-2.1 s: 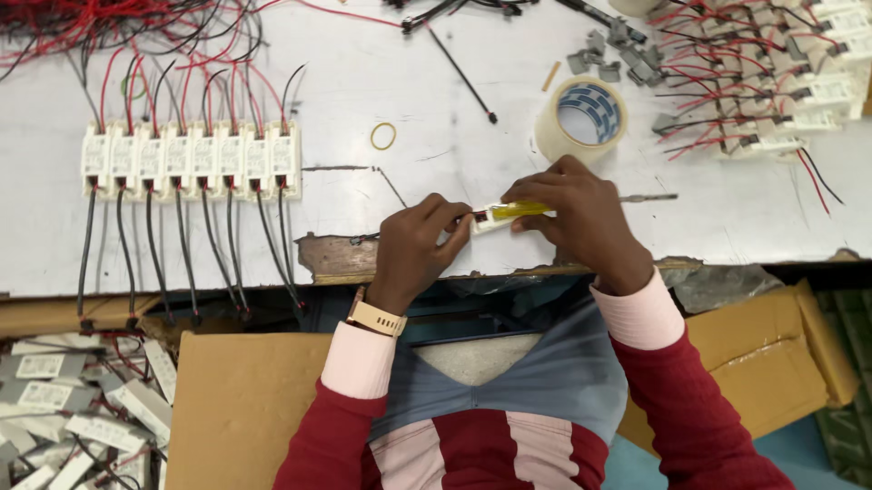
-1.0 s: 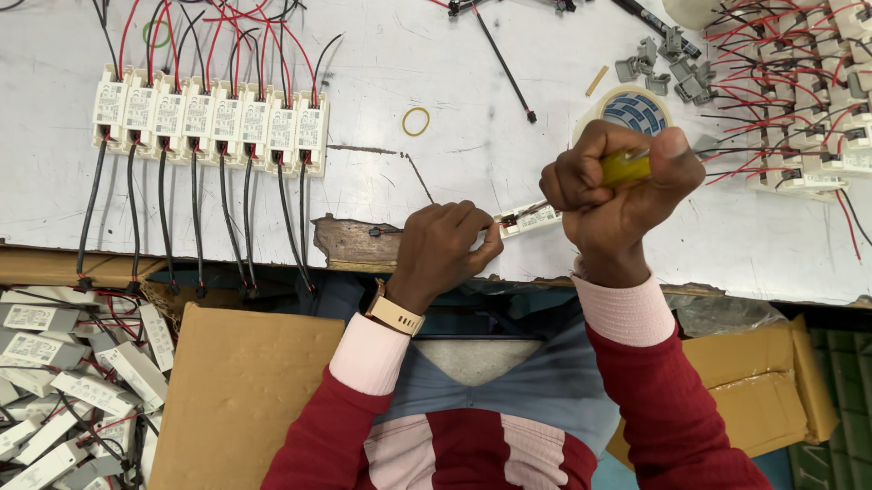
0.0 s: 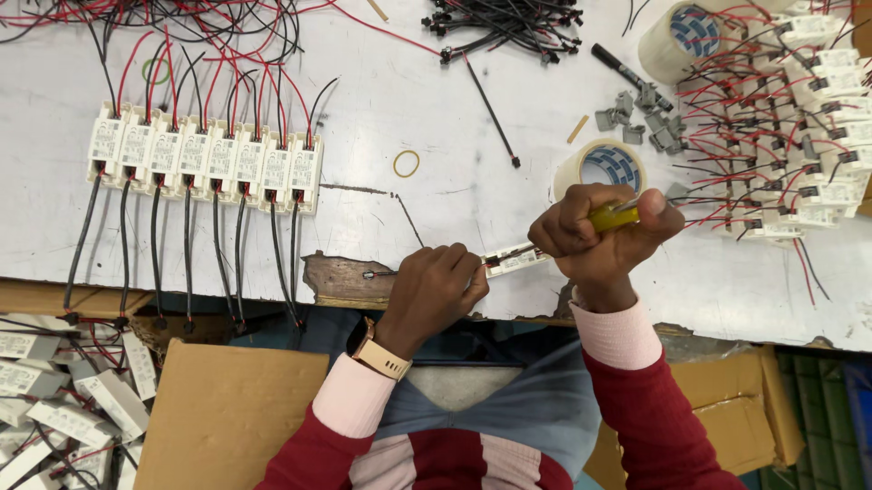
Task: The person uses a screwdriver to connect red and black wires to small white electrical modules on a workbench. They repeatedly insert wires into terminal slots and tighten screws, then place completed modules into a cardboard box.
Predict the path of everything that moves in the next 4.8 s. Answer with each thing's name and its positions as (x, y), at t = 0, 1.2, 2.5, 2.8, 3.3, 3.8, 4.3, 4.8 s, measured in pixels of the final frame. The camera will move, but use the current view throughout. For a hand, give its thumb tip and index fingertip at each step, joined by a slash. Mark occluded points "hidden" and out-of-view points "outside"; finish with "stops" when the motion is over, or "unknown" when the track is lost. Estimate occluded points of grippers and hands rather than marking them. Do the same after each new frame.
yellow-handled screwdriver: (609, 218) (609, 227) (585, 283) (574, 273) (477, 171) (611, 342) (647, 333) (634, 361)
white module with red and black wires: (515, 259) (523, 264) (22, 158) (31, 122) (100, 159) stops
black connector cable: (387, 274) (399, 291) (105, 262) (97, 279) (69, 337) (69, 337) (69, 337) hidden
black connector cable: (490, 109) (490, 109) (490, 109) (490, 109) (496, 147) (582, 326) (636, 380) (613, 381)
left hand: (481, 266)/(468, 273) (487, 266)/(476, 268) (64, 149)/(8, 143) (56, 120)/outside (367, 189)/(346, 155) (552, 276)/(562, 265) (560, 324)/(559, 315) (546, 343)/(548, 337)
right hand: (664, 190)/(597, 243) (667, 206)/(594, 244) (612, 259)/(572, 282) (546, 263)/(546, 274) (473, 181)/(492, 182) (567, 326)/(556, 308) (607, 307)/(589, 303) (603, 337)/(583, 333)

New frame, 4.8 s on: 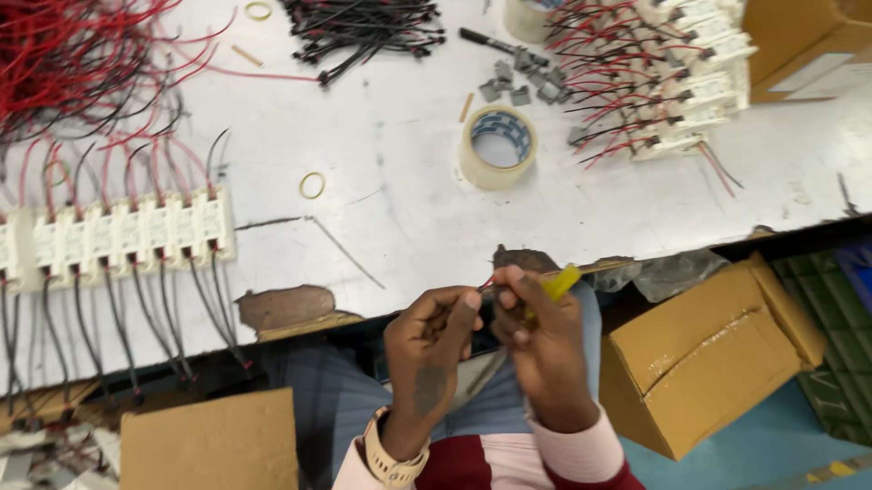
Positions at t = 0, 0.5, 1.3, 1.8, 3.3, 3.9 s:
yellow-handled screwdriver: (556, 287) (546, 287) (586, 268) (601, 281) (733, 79) (704, 137)
black connector cable: (481, 290) (476, 291) (534, 275) (516, 267) (372, 216) (357, 231)
white module with red and black wires: hidden hidden hidden hidden (731, 65) (658, 114)
left hand: (471, 300)/(477, 295) (477, 302)/(482, 298) (504, 288)/(509, 287) (505, 282)/(513, 281) (385, 219)/(380, 217) (392, 232)/(385, 219)
right hand: (521, 275)/(504, 280) (510, 285)/(504, 286) (542, 264)/(531, 261) (553, 269)/(541, 269) (704, 73)/(749, 82) (658, 152)/(688, 124)

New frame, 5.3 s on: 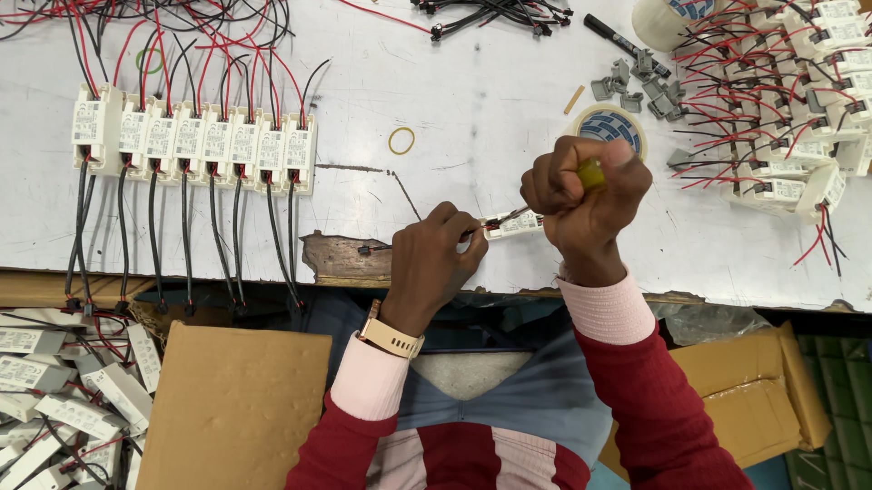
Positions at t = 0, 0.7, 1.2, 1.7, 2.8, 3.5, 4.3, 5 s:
yellow-handled screwdriver: (589, 176) (577, 168) (588, 174) (662, 206) (592, 230) outside (802, 222) (553, 252)
black connector cable: (422, 242) (425, 240) (428, 241) (394, 253) (118, 243) hidden hidden (93, 248)
white module with red and black wires: (514, 225) (510, 222) (510, 222) (499, 225) (7, 133) hidden hidden (81, 140)
white module with red and black wires: hidden hidden hidden hidden hidden hidden (786, 210) (529, 242)
left hand: (482, 230)/(473, 234) (484, 228)/(476, 229) (483, 229)/(478, 231) (484, 242)/(480, 199) (61, 125)/outside (421, 193)/(398, 141) (418, 201)/(409, 169) (426, 48)/(437, 42)
right hand: (630, 141)/(581, 200) (614, 133)/(570, 194) (633, 145)/(579, 201) (732, 191)/(638, 234) (575, 218)/(568, 251) outside (767, 218)/(781, 241) (535, 255)/(538, 222)

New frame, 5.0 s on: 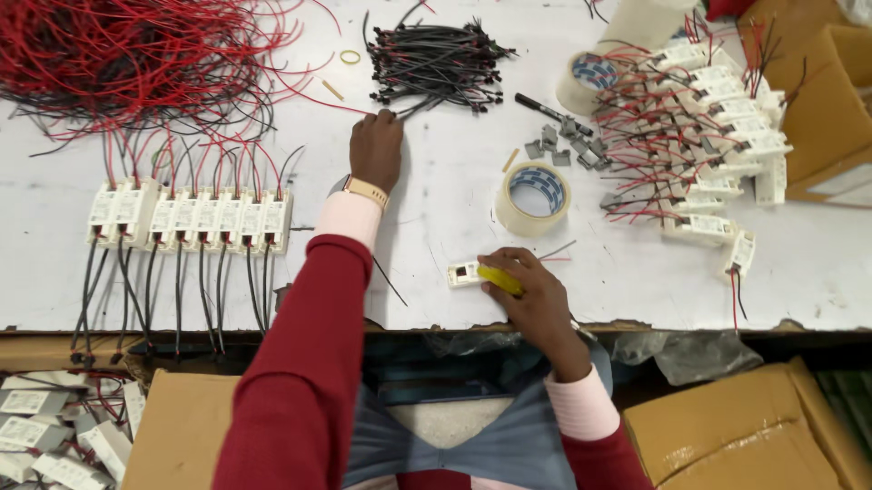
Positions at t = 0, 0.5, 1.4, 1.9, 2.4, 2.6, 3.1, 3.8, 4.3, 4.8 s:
yellow-handled screwdriver: (500, 279) (497, 271) (478, 277) (497, 290) (484, 308) (465, 350) (476, 318) (483, 317) (544, 235) (513, 231)
white module with red and black wires: (477, 272) (471, 266) (447, 274) (444, 274) (444, 274) (444, 274) (444, 274) (444, 274) (444, 274) (452, 274)
black connector cable: (413, 109) (410, 110) (354, 255) (422, 290) (431, 323) (424, 350) (418, 326) (438, 325) (418, 291) (430, 288)
left hand: (388, 134)/(396, 128) (401, 148)/(392, 141) (423, 255)/(420, 249) (427, 294)/(416, 284) (432, 327)/(431, 325) (431, 358)/(429, 350) (421, 332)/(424, 327) (437, 324)/(442, 319) (431, 282)/(432, 275) (439, 283)/(432, 275)
right hand: (485, 284)/(482, 254) (476, 279)/(476, 251) (458, 292)/(456, 258) (450, 285)/(448, 286) (450, 324)/(453, 321) (464, 362)/(457, 336) (440, 325)/(440, 326) (460, 325)/(459, 327) (590, 212)/(537, 260) (545, 208)/(510, 255)

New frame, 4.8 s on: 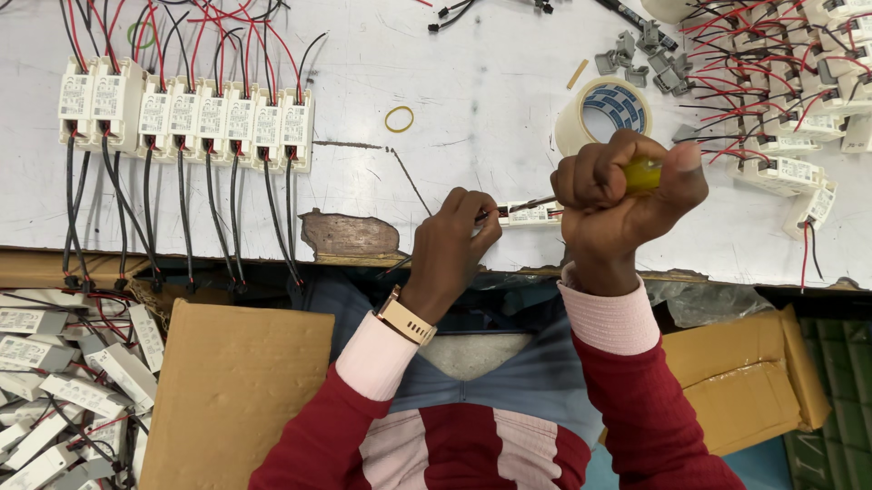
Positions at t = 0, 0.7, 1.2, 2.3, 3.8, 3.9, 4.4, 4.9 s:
yellow-handled screwdriver: (638, 176) (617, 161) (602, 152) (657, 232) (607, 248) (607, 250) (564, 225) (534, 286)
white module with red and black wires: (529, 214) (526, 210) (524, 208) (501, 223) (141, 146) stops
black connector cable: (477, 222) (408, 258) (408, 256) hidden (155, 239) stops
black connector cable: hidden hidden hidden hidden (459, 4) (465, 19) (496, 253) (549, 271)
left hand: (496, 220)/(489, 209) (495, 217)/(491, 210) (491, 229)/(486, 227) (484, 230)/(485, 208) (425, 38)/(421, 32) (435, 39)/(434, 43) (462, 279)/(463, 270) (542, 279)/(541, 253)
right hand: (707, 155)/(617, 203) (676, 135)/(602, 188) (659, 120)/(592, 182) (717, 222)/(637, 265) (601, 238)/(587, 273) (598, 237)/(588, 272) (548, 216)/(527, 216) (509, 283)/(511, 287)

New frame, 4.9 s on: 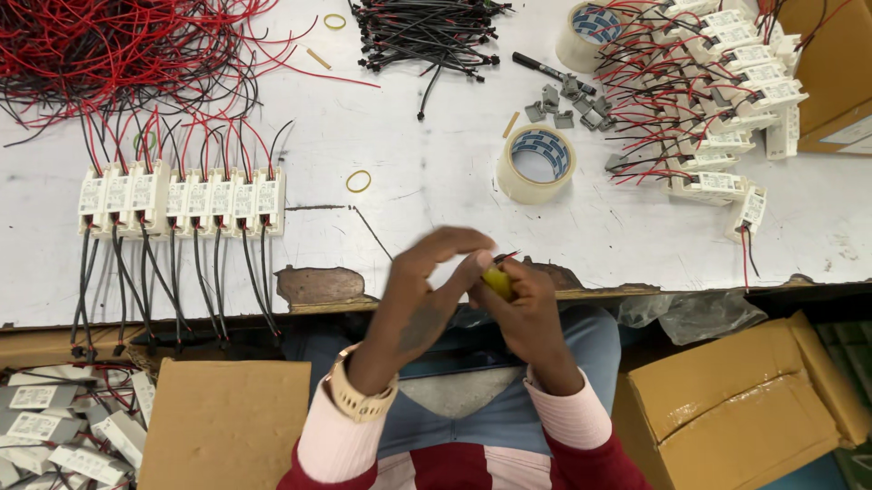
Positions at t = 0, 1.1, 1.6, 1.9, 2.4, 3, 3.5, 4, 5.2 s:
yellow-handled screwdriver: (496, 280) (592, 247) (525, 254) (537, 267) (532, 269) (613, 198) (541, 191) (534, 191) (536, 205)
black connector cable: (499, 259) (431, 261) (427, 271) (433, 283) (452, 282) (409, 275) (400, 284) stops
white module with red and black wires: hidden (593, 232) (482, 249) (476, 252) (476, 252) (476, 252) (485, 252) (484, 253) (481, 258)
left hand: (481, 258)/(483, 239) (451, 263)/(446, 255) (449, 269)/(449, 264) (460, 278)/(458, 270) (465, 272)/(463, 264) (447, 258)/(447, 253) (455, 260)/(451, 261) (457, 259)/(452, 263) (458, 268)/(452, 268)
right hand: (472, 280)/(476, 285) (575, 247)/(597, 220) (503, 255)/(507, 229) (501, 265)/(493, 266) (498, 256)/(495, 264) (680, 183)/(595, 233) (576, 154)/(541, 219) (563, 154)/(535, 216) (562, 175)/(542, 233)

